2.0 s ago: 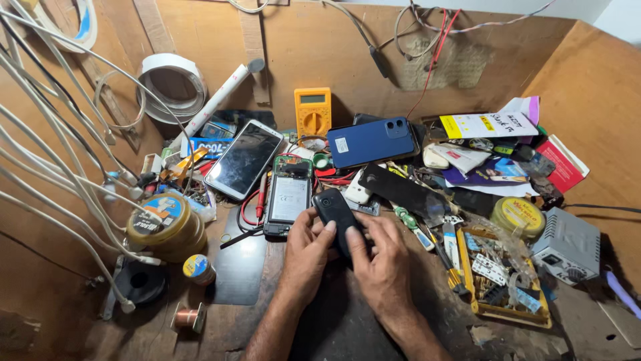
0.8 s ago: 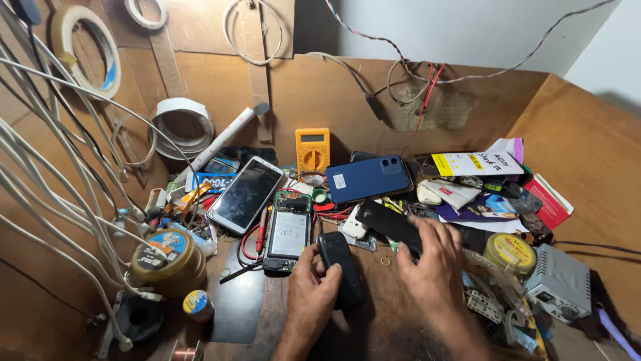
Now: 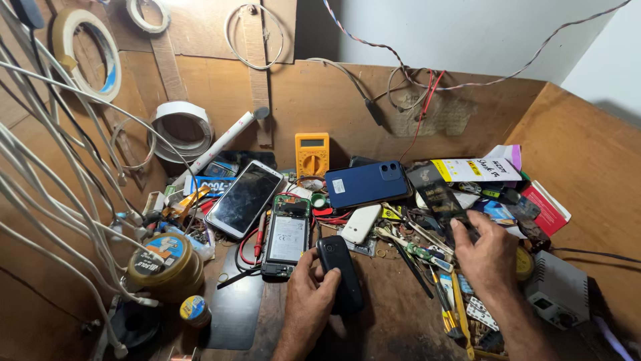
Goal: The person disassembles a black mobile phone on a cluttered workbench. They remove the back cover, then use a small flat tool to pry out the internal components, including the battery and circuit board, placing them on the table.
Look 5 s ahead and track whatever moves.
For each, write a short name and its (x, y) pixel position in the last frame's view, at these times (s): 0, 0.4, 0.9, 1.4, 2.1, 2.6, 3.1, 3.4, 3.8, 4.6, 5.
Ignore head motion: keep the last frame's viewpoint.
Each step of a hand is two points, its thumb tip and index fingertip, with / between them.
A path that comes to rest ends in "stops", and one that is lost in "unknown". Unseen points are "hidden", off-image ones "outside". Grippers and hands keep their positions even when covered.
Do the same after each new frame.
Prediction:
black screen protector packet: (441, 201) (446, 223) (440, 236) stops
left hand: (337, 271)/(327, 253) (335, 271)/(327, 253) (339, 273)/(327, 252) (337, 269)/(325, 237) (340, 269)/(324, 236) (343, 270)/(326, 236) (345, 271)/(327, 237) (333, 261)/(333, 245) (333, 261)/(338, 249) (325, 258)/(333, 249) (320, 255)/(333, 254)
right hand: (455, 225)/(466, 215) (458, 241)/(473, 227) (377, 291)/(387, 279) (349, 306)/(364, 279) (364, 297)/(361, 278) (360, 296)/(361, 288) (362, 293)/(360, 280) (363, 296)/(358, 274) (364, 303)/(354, 269) (365, 293)/(358, 265) (362, 295)/(356, 269)

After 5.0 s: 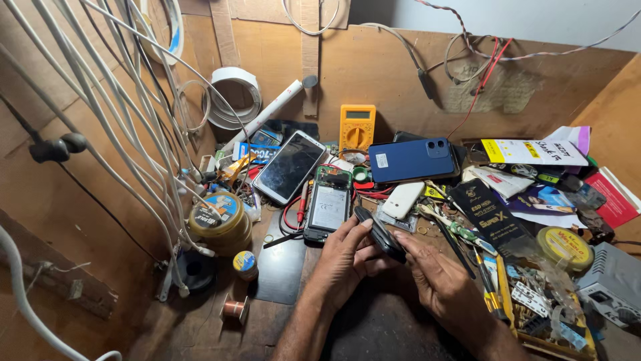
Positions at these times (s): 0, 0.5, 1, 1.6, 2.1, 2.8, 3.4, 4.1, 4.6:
left hand: (366, 221)/(378, 222) (369, 223)/(380, 224) (371, 221)/(381, 223) (377, 236)/(374, 213) (368, 231)/(364, 206) (365, 230)/(361, 206) (368, 226)/(381, 215) (380, 230)/(367, 208) (382, 232)/(361, 202)
right hand: (406, 262)/(402, 237) (414, 272)/(406, 240) (409, 266)/(405, 237) (405, 266)/(408, 244) (400, 273)/(394, 252) (391, 275)/(390, 250) (406, 266)/(400, 247) (409, 271)/(406, 247) (406, 268)/(400, 245)

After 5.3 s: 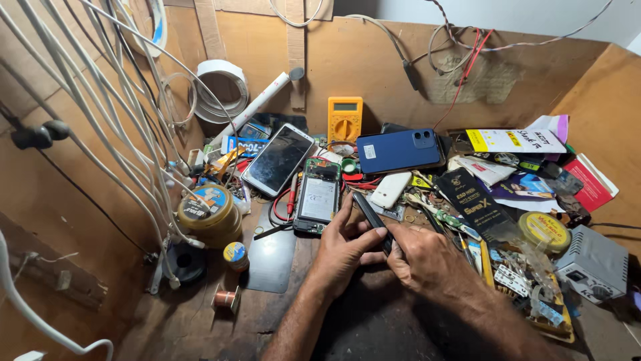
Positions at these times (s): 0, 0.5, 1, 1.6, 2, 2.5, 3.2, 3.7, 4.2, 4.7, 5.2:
black phone back cover: hidden hidden hidden hidden hidden hidden hidden hidden (423, 214) (409, 231) (399, 227)
left hand: (380, 231)/(350, 194) (363, 218)/(363, 196) (365, 218)/(366, 198) (363, 218)/(368, 203) (362, 217)/(367, 202) (367, 221)/(370, 200) (367, 219)/(367, 202) (372, 219)/(370, 200) (367, 223)/(373, 200) (354, 218)/(365, 197) (353, 216)/(369, 198)
right hand: (394, 248)/(383, 222) (401, 245)/(399, 226) (394, 245)/(391, 229) (397, 248)/(385, 223) (398, 251)/(388, 220) (388, 236)/(382, 217) (393, 229)/(388, 214) (392, 235)/(383, 218) (459, 208)/(454, 213) (439, 211)/(437, 207) (413, 219)/(413, 212)

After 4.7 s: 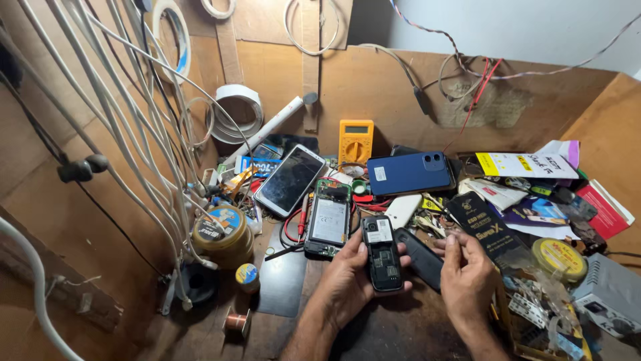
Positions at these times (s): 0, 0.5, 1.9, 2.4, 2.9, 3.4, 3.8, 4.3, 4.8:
black phone back cover: (421, 258) (411, 253) (406, 253) (406, 259) (403, 258) (408, 248) (427, 259) stops
left hand: (366, 243)/(376, 222) (365, 242)/(381, 224) (368, 244)/(381, 237) (367, 243)/(384, 243) (370, 249)/(382, 248) (371, 245)/(378, 239) (372, 250)/(368, 242) (377, 267)/(360, 228) (376, 266)/(364, 234)
right hand: (451, 238)/(448, 234) (425, 246)/(425, 239) (415, 248)/(418, 243) (397, 260)/(405, 241) (397, 264)/(406, 242) (407, 265)/(411, 248) (413, 302)/(415, 298) (408, 306)/(412, 297) (455, 284)/(455, 275)

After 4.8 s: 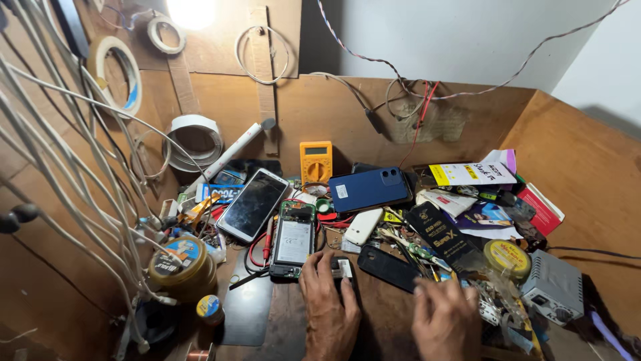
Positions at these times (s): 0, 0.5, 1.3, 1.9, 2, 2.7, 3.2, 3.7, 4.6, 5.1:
small flat pry tool with blue and white handle: (448, 287) (448, 287) (448, 287) (450, 281) (446, 278) (460, 275) (442, 300) (389, 300) (359, 279) (358, 276)
left hand: (342, 282)/(329, 251) (340, 278)/(332, 255) (340, 275)/(335, 257) (342, 275)/(337, 257) (347, 277)/(337, 256) (354, 288)/(324, 256) (352, 279)/(323, 256) (342, 258)/(332, 244) (319, 255)/(322, 239) (320, 254)/(323, 240)
right hand: (419, 290)/(419, 282) (445, 271)/(437, 260) (439, 260)/(434, 247) (447, 291)/(460, 283) (443, 287)/(460, 285) (455, 271)/(466, 269) (436, 289)/(433, 281) (383, 301)/(384, 295) (346, 274)/(356, 258) (347, 271)/(355, 257)

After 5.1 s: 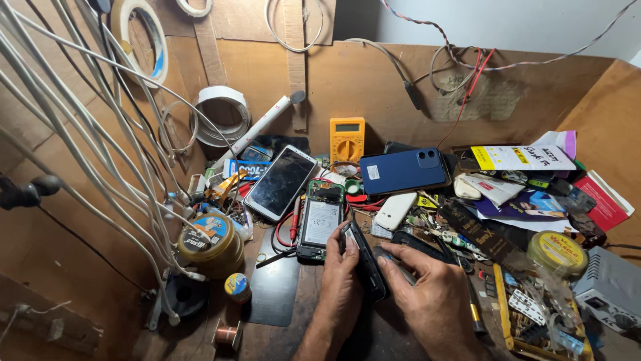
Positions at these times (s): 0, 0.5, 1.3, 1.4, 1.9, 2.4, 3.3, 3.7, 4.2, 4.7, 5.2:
black mobile phone: (365, 262) (366, 264) (365, 262) (366, 263) (369, 266) (373, 263) (387, 267) (392, 271) (398, 275) (397, 273) (391, 272)
small flat pry tool with blue and white handle: (395, 266) (390, 262) (398, 278) (400, 279) (396, 278) (414, 289) (432, 291) (476, 278) (617, 288) outside (577, 294)
left hand: (349, 238)/(352, 223) (350, 241)/(353, 226) (350, 241)/(352, 225) (352, 242)/(354, 226) (365, 246)/(358, 226) (391, 260)/(362, 228) (379, 257)/(387, 249) (387, 256)/(392, 245) (394, 260)/(391, 242) (394, 262)/(388, 242) (391, 262)/(391, 249)
right hand: (379, 259)/(388, 244) (382, 259)/(381, 248) (388, 275)/(393, 263) (389, 275)/(388, 266) (392, 279)/(388, 273) (413, 283)/(406, 276) (417, 290)/(422, 274) (448, 277)/(457, 275) (600, 298)/(618, 286) (622, 323)/outside (548, 301)/(565, 300)

